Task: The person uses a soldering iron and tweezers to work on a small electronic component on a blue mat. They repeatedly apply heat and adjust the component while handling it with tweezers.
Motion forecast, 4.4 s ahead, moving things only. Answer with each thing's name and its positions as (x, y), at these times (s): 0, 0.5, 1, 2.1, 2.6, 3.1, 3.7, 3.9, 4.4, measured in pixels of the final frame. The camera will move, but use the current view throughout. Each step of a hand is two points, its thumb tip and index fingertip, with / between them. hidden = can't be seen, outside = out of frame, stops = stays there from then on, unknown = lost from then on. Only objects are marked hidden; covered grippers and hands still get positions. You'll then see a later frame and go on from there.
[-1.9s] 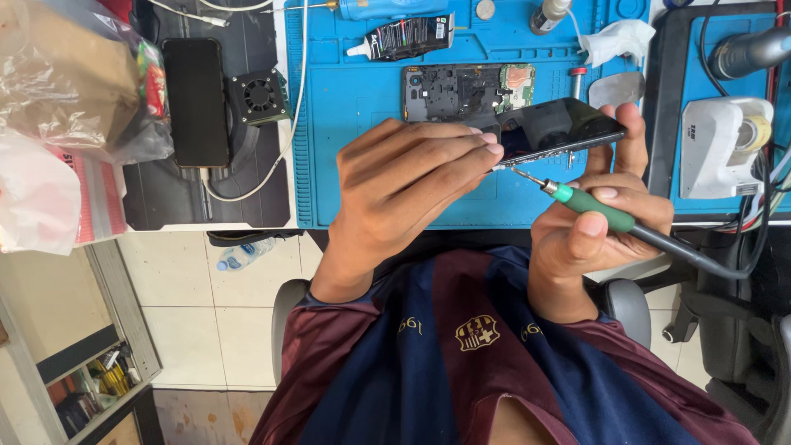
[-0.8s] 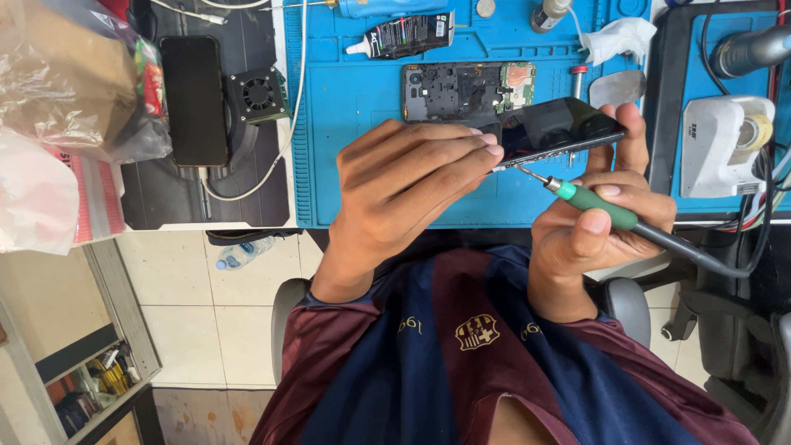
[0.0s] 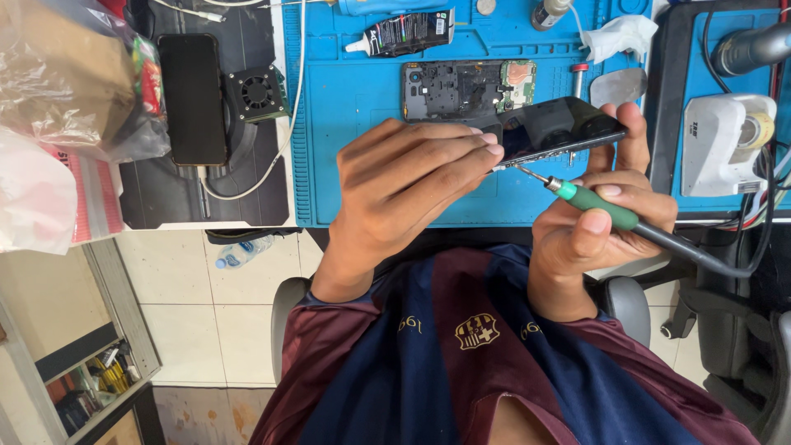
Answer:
green-handled soldering iron: (604, 209) (657, 135) (557, 172) (561, 180) (563, 175) (560, 174) (559, 173) (560, 170) (562, 164)
black phone screen assembly: (525, 132) (476, 150) (473, 188) (480, 195) (482, 191) (487, 189) (486, 187) (491, 185) (477, 178)
left hand: (493, 171)/(496, 152) (462, 163)/(458, 148) (468, 196)/(467, 184) (459, 169)/(470, 160) (477, 169)/(474, 167) (482, 197)/(476, 193) (481, 193)/(474, 189) (478, 196)/(479, 187) (478, 218)/(479, 193)
right hand: (596, 215)/(608, 188) (655, 161)/(676, 131) (510, 192)/(543, 165) (511, 190)/(549, 162) (515, 189)/(551, 166) (514, 187)/(548, 164) (514, 187)/(547, 165) (517, 183)/(549, 163) (517, 174)/(549, 156)

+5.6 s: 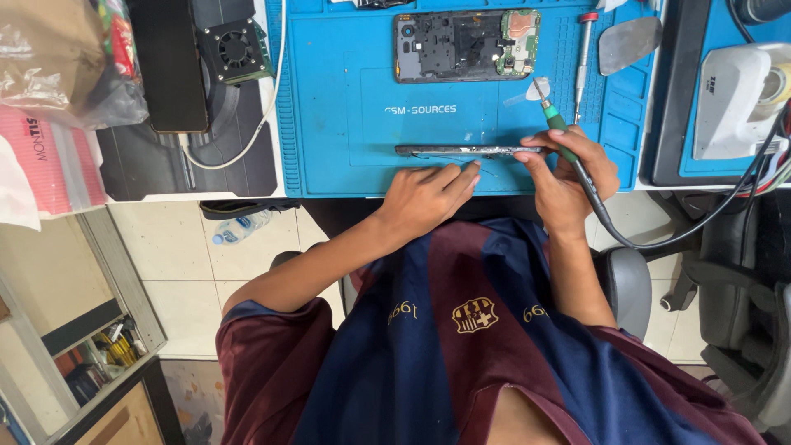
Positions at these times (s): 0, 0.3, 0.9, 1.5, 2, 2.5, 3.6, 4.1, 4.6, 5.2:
left hand: (473, 184)/(478, 164) (470, 183)/(474, 168) (472, 181)/(479, 168) (474, 179)/(474, 163) (471, 177)/(476, 162) (467, 177)/(473, 167) (466, 163)/(472, 146) (469, 160)/(472, 145) (464, 158)/(473, 144) (460, 159)/(475, 145)

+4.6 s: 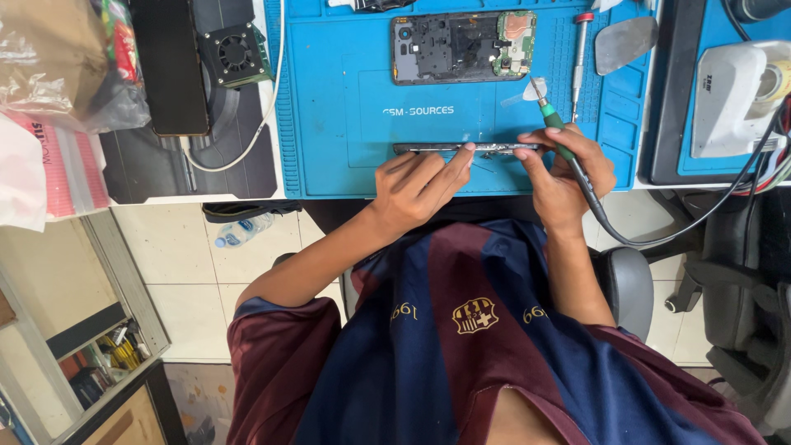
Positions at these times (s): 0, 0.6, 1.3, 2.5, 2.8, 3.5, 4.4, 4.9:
left hand: (463, 156)/(471, 142) (458, 157)/(473, 143) (454, 158)/(473, 146) (457, 159)/(471, 145) (457, 155)/(473, 143) (466, 153)/(467, 144) (450, 167)/(453, 156) (432, 160)/(447, 157)

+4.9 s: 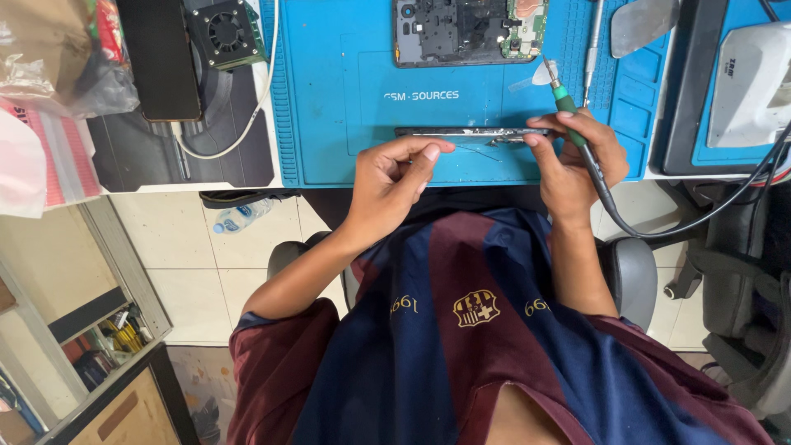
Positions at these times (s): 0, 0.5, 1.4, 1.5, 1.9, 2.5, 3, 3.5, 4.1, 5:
left hand: (434, 152)/(451, 148) (426, 142)/(450, 149) (469, 136)/(466, 124) (468, 135)/(466, 122) (470, 138)/(470, 126) (471, 147)/(467, 137) (474, 167)/(473, 161) (475, 170)/(484, 149) (471, 171)/(481, 154) (475, 169)/(473, 153)

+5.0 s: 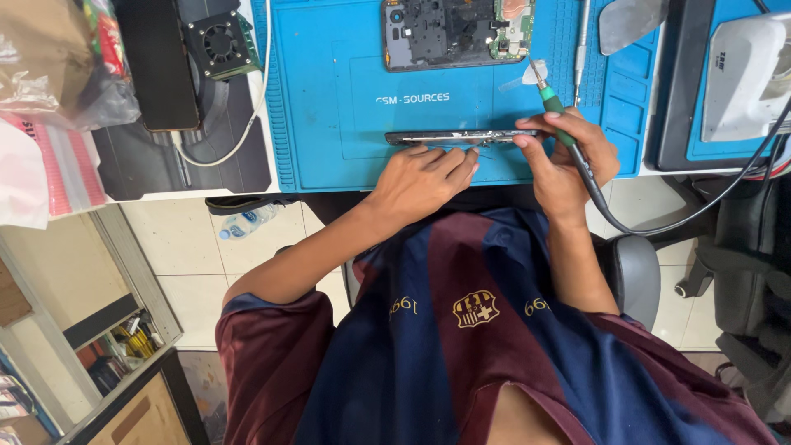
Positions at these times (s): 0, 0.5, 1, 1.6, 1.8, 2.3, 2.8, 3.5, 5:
left hand: (472, 169)/(469, 153) (470, 174)/(476, 156) (469, 172)/(476, 145) (460, 173)/(472, 147) (462, 176)/(474, 155) (448, 153)/(461, 131) (452, 154)/(470, 129) (454, 148)/(466, 123) (458, 144)/(470, 132)

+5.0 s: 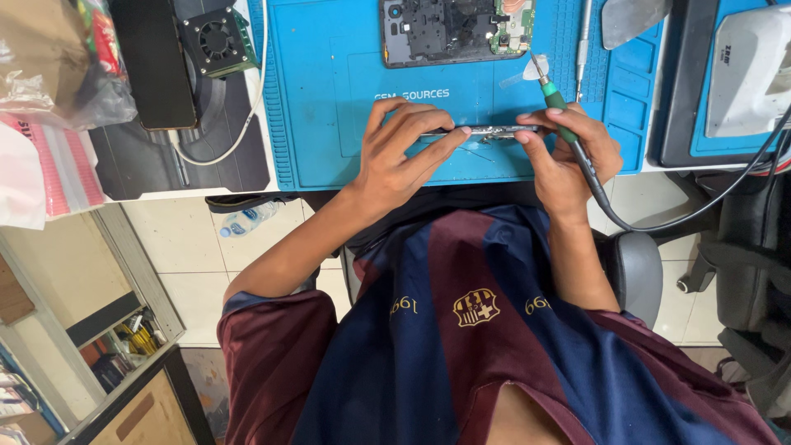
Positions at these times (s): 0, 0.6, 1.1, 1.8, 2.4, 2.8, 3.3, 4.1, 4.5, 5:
green-handled soldering iron: (562, 114) (562, 114) (561, 114) (563, 114) (562, 115) (563, 116) (563, 116) (566, 113) (570, 107) (598, 107)
left hand: (456, 141)/(467, 130) (452, 143)/(463, 132) (453, 143)/(462, 131) (456, 148)/(465, 132) (449, 157)/(464, 134) (446, 161)/(467, 134) (453, 163)/(462, 144) (445, 146)/(466, 130) (453, 139)/(467, 129) (457, 139)/(464, 132)
right hand: (509, 118)/(546, 92) (510, 118)/(547, 95) (510, 117)/(545, 94) (508, 116)/(547, 89) (515, 128)/(550, 108) (509, 117)/(546, 93) (509, 119)/(548, 96) (519, 117)/(556, 92) (548, 105)/(566, 85) (592, 122)/(618, 70)

